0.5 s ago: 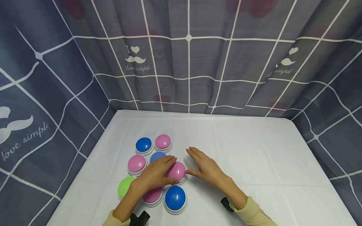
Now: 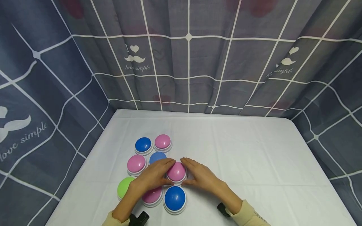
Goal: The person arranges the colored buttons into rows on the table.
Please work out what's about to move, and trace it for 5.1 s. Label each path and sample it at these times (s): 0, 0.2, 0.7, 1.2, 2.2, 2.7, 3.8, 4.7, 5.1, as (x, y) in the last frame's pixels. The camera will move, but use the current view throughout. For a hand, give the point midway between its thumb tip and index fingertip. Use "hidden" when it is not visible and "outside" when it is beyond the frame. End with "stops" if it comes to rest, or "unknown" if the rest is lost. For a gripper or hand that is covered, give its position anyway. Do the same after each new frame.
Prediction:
pink button with white base: (177, 172) (177, 172) (177, 172) (179, 170) (183, 152) stops
left hand: (173, 174) (172, 174) (172, 174) (174, 172) (179, 153) (178, 152) (177, 172) (173, 203) (172, 200)
right hand: (180, 174) (179, 174) (178, 174) (180, 171) (185, 153) (184, 152) (184, 166) (177, 201) (174, 200)

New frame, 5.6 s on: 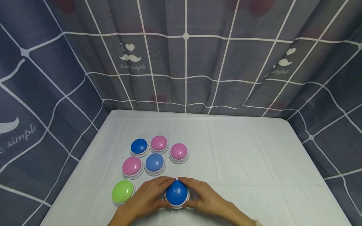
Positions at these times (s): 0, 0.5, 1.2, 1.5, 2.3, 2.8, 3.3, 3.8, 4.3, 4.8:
dark blue button with white base: (177, 194) (199, 165) (202, 153) (201, 154) (199, 154) stops
left hand: (173, 195) (195, 166) (199, 154) (198, 156) (196, 156) (195, 155) (169, 144) (155, 146) (155, 148) (162, 140)
right hand: (179, 194) (201, 166) (205, 155) (203, 155) (201, 156) (199, 155) (181, 147) (161, 146) (160, 148) (166, 140)

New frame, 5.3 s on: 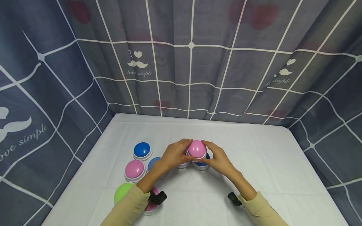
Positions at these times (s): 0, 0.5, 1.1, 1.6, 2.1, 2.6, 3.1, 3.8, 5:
pink button with white base: (196, 150) (221, 159) (228, 166) (226, 164) (223, 164) (223, 162) (223, 162) stops
left hand: (195, 152) (216, 159) (224, 168) (221, 167) (218, 166) (217, 164) (217, 164) (217, 160) (149, 206)
right hand: (199, 152) (224, 161) (231, 168) (228, 167) (225, 166) (224, 164) (224, 164) (224, 161) (156, 200)

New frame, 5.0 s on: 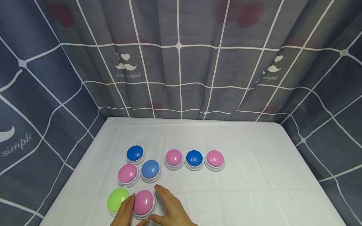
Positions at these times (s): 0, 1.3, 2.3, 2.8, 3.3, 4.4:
pink button with white base: (144, 203) (162, 197) (234, 161) (236, 157) (237, 160) (237, 161)
left hand: (142, 210) (159, 199) (233, 160) (235, 157) (236, 162) (235, 163)
right hand: (149, 203) (161, 199) (237, 164) (239, 160) (239, 163) (240, 164)

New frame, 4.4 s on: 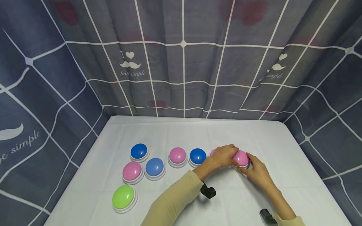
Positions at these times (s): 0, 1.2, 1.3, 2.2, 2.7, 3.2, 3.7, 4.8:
light blue button with white base: (154, 168) (154, 168) (154, 168) (154, 168) (156, 168) (167, 169) (178, 173) (175, 179)
left hand: (239, 161) (189, 161) (179, 163) (150, 172) (151, 172) (162, 172) (173, 176) (170, 182)
right hand: (243, 163) (193, 164) (186, 167) (160, 176) (161, 174) (171, 173) (183, 177) (181, 182)

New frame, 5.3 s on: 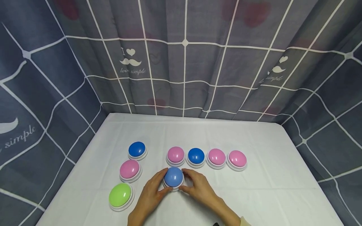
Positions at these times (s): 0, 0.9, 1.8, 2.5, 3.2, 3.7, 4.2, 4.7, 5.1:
green button with white base: (120, 196) (120, 196) (120, 196) (121, 196) (123, 195) (136, 189) (168, 182) (196, 179) (201, 178)
left hand: (168, 181) (166, 180) (111, 204) (113, 203) (116, 201) (132, 193) (164, 187) (192, 182) (196, 181)
right hand: (179, 181) (178, 175) (133, 193) (126, 198) (125, 196) (140, 190) (171, 185) (200, 182) (205, 182)

